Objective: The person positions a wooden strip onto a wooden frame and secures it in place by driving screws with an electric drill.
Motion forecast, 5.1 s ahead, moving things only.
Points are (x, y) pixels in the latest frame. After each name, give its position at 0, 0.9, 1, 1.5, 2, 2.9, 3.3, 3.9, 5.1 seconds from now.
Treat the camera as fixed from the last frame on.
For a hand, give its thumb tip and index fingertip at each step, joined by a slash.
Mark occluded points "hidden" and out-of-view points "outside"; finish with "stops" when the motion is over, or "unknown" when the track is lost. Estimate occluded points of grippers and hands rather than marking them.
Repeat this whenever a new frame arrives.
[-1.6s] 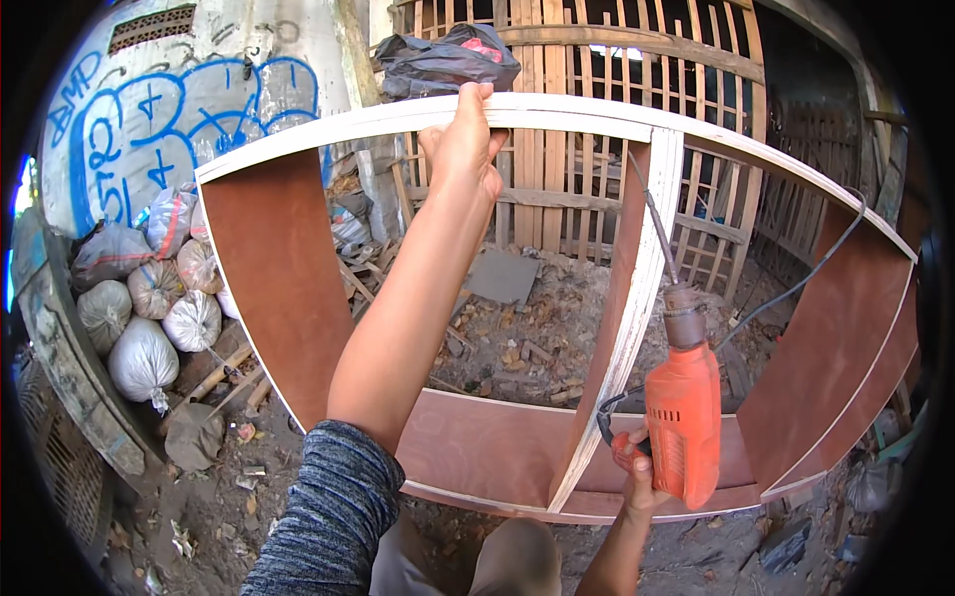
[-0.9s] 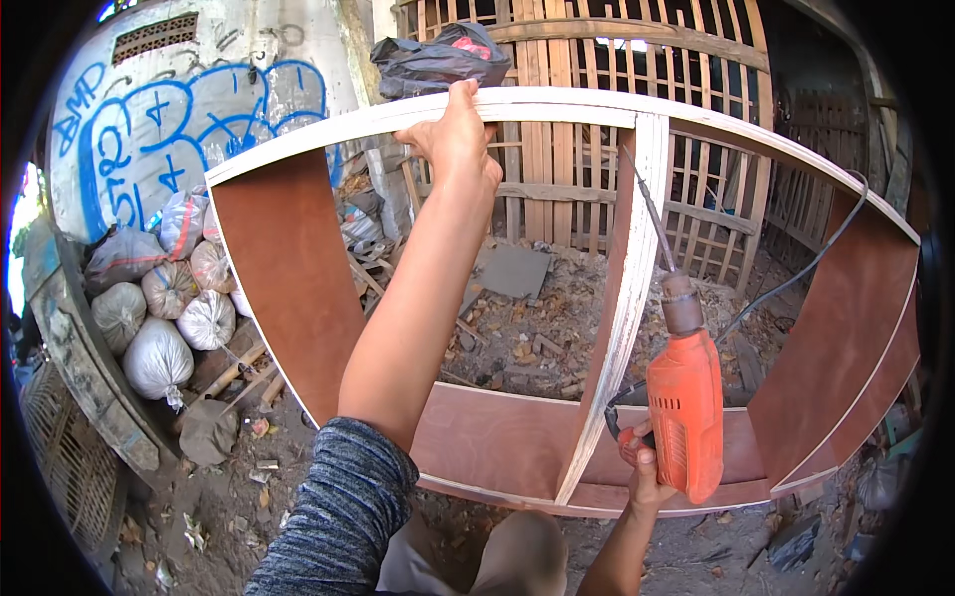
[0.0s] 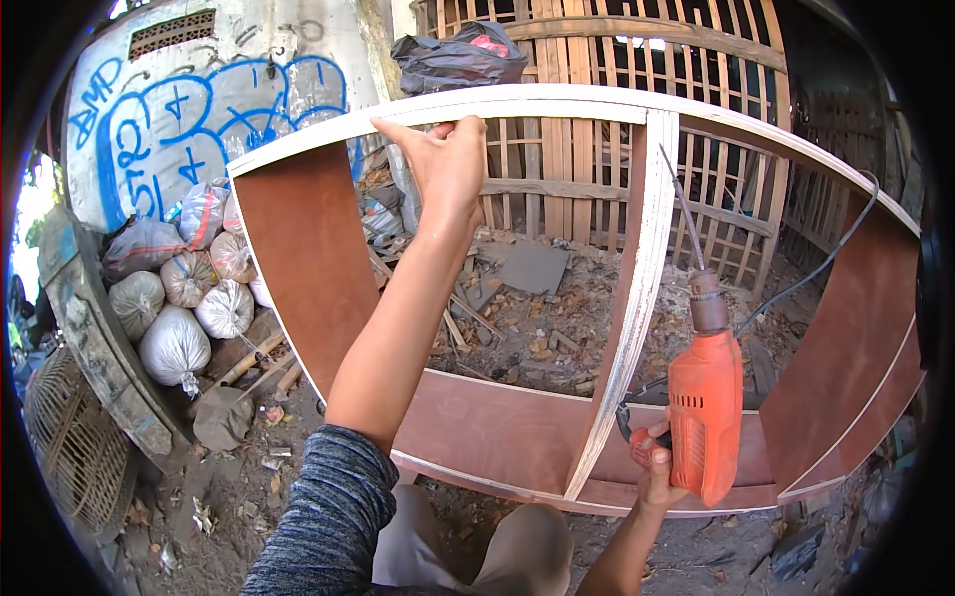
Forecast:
orange electric drill: (704, 402) (710, 403) (709, 405) (706, 401) (702, 399) (714, 397) (714, 406) (713, 405) (722, 396)
left hand: (477, 120)/(389, 118) (479, 126)/(387, 79) (473, 125)/(392, 81) (472, 113)/(505, 87) (466, 112)/(514, 96) (471, 111)/(518, 95) (472, 111)/(518, 95) (471, 114)/(517, 95) (480, 107)/(533, 97)
right hand: (656, 448)/(676, 415) (662, 449)/(680, 414) (663, 450)/(682, 414) (663, 448)/(677, 414) (651, 445)/(671, 411) (662, 445)/(686, 407) (664, 454)/(685, 415) (666, 455)/(685, 415) (677, 450)/(709, 411)

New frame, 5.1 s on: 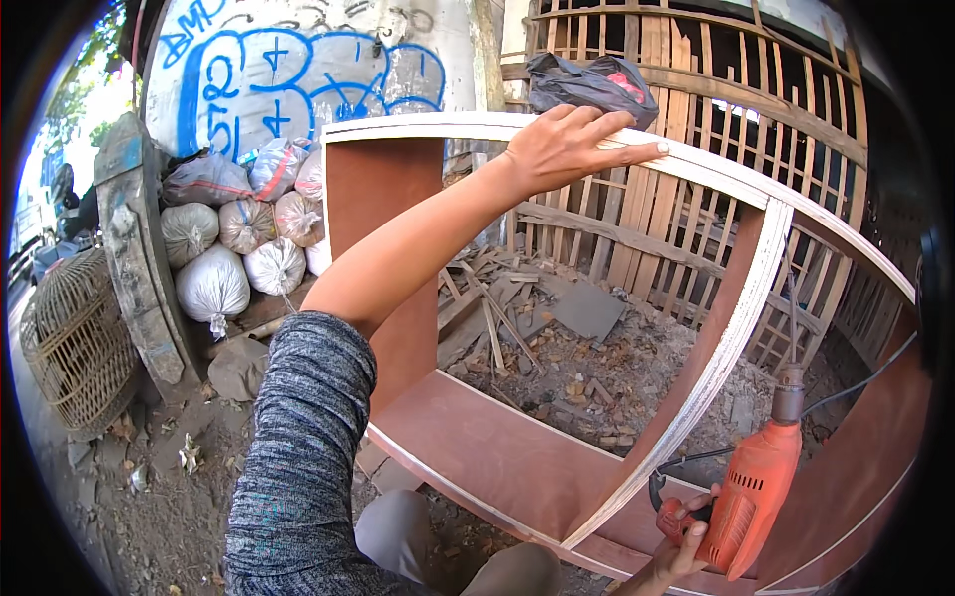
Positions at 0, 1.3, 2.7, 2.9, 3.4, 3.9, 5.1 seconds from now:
orange electric drill: (754, 484) (755, 481) (734, 487) (730, 487) (734, 488) (736, 487) (726, 486)
long dark screw: hidden (786, 253) (752, 248) (750, 245) (753, 248) (757, 249) (743, 248)
right hand: (700, 526)/(737, 495) (699, 520)/(732, 488) (677, 521)/(703, 493) (673, 525)/(701, 492) (675, 523)/(704, 494) (677, 521)/(708, 489) (669, 520)/(699, 492)

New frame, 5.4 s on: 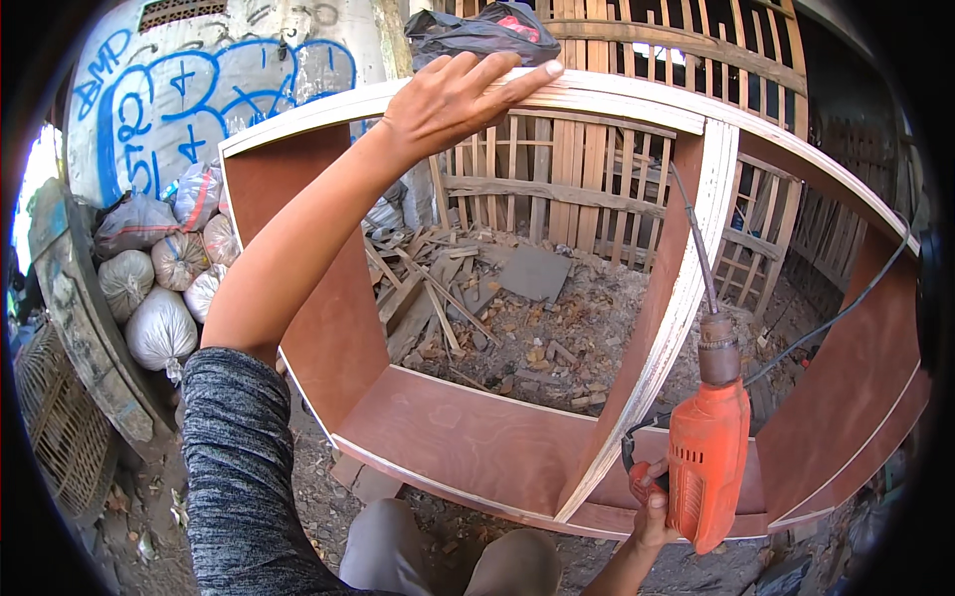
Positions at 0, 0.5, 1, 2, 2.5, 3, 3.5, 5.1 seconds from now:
orange electric drill: (709, 450) (711, 446) (717, 477) (599, 429) (700, 411) (726, 506) (740, 536) hidden
long dark screw: (677, 183) (680, 183) (696, 215) (646, 170) (625, 174) (689, 202) (782, 228) hidden
left hand: (500, 102)/(556, 76) (495, 102)/(548, 86) (494, 102)/(535, 80) (496, 101)/(544, 79) (498, 100)/(547, 78) (481, 97)/(523, 70) (488, 104)/(538, 75) (507, 90)/(562, 75)
right hand: (650, 494)/(681, 460) (651, 492)/(679, 457) (664, 515)/(702, 473) (567, 457)/(628, 457) (653, 465)/(680, 435) (667, 549)/(708, 510) (674, 582)/(688, 539) unknown

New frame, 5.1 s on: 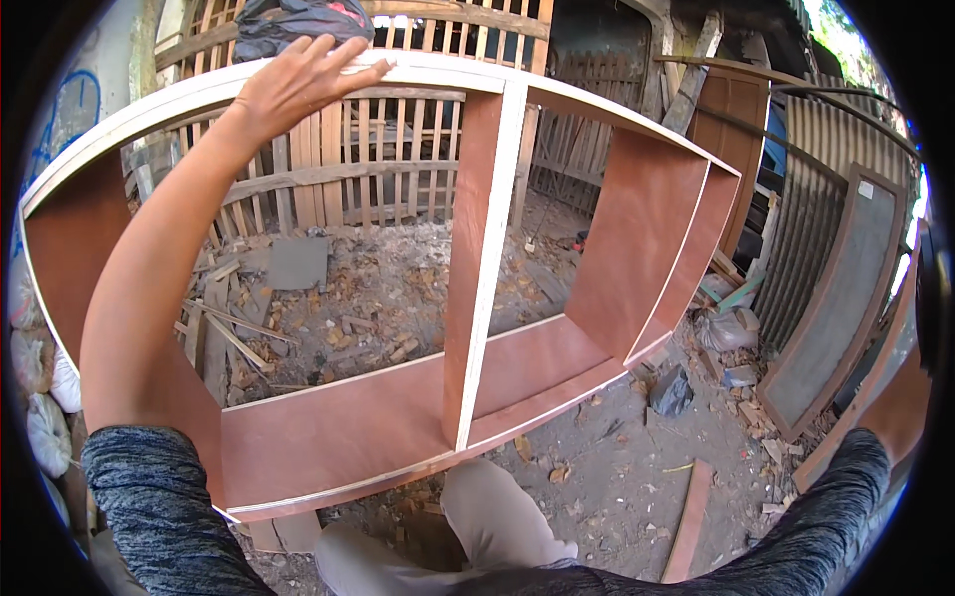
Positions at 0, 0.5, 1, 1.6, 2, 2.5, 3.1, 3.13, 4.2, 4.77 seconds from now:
orange electric drill: hidden hidden (890, 442) (585, 283) (498, 321) (409, 330) (368, 289) (367, 290) (363, 277) (364, 277)
long dark screw: hidden hidden hidden (522, 102) (430, 94) (415, 109) (391, 104) (391, 105) (404, 99) (403, 101)
left hand: (330, 71)/(390, 55) (342, 76)/(384, 59) (339, 69)/(393, 53) (322, 80)/(382, 61) (313, 84)/(363, 61) (322, 82)/(379, 60) (318, 84)/(379, 60) (320, 83)/(380, 60) (324, 84)/(383, 60) (328, 82)/(387, 62)

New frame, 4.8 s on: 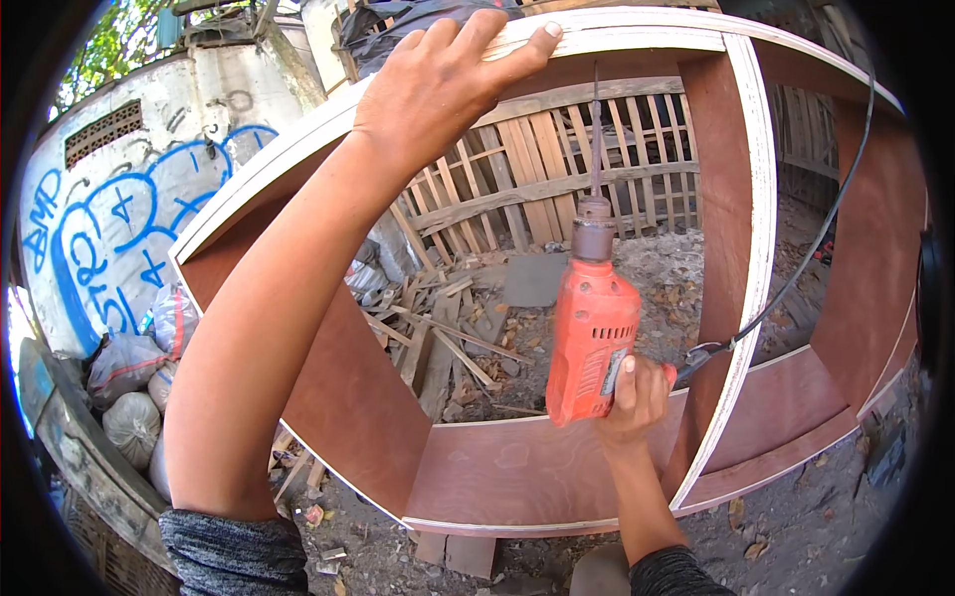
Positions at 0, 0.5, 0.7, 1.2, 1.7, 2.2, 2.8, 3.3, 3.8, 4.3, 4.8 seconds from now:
orange electric drill: (592, 331) (592, 332) (590, 332) (588, 333) (575, 328) (571, 328) (621, 280) (594, 430) hidden hidden (609, 470)
right hand: (607, 366)/(631, 358) (608, 367)/(631, 358) (608, 367)/(630, 357) (605, 365)/(627, 357) (594, 370)/(608, 358) (591, 372)/(603, 359) (594, 338)/(661, 302) (631, 456)/(636, 451) unknown

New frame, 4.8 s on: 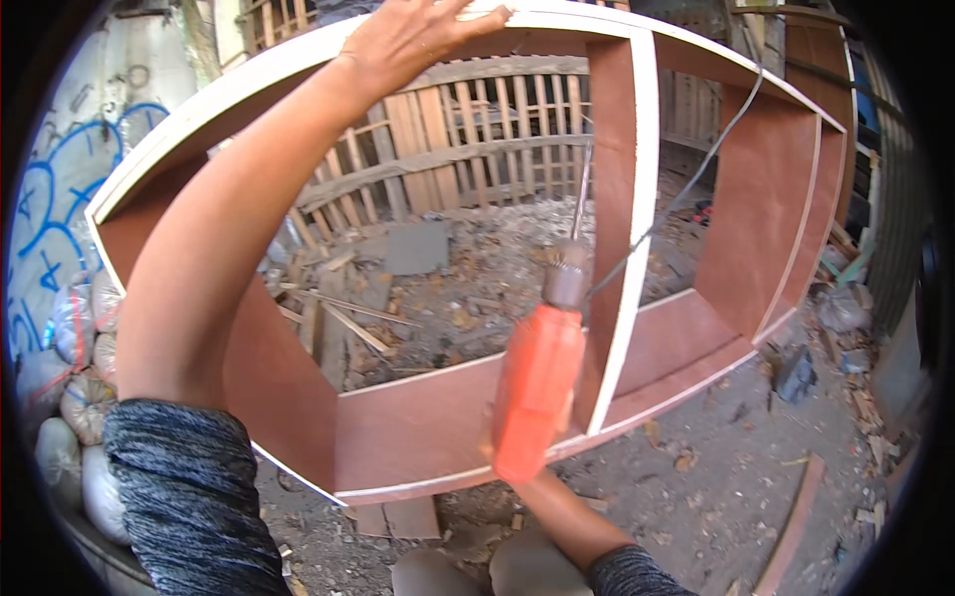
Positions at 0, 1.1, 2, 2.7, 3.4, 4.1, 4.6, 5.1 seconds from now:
orange electric drill: (540, 375) (428, 238) (432, 231) (432, 232) (416, 217) (532, 261) (570, 256) (506, 269)
right hand: (495, 387)/(547, 355) (396, 281)/(461, 261) (396, 278)/(465, 256) (396, 277)/(468, 255) (381, 259)/(445, 244) (465, 299)/(523, 279) (525, 305)/(524, 287) (473, 311)/(513, 276)

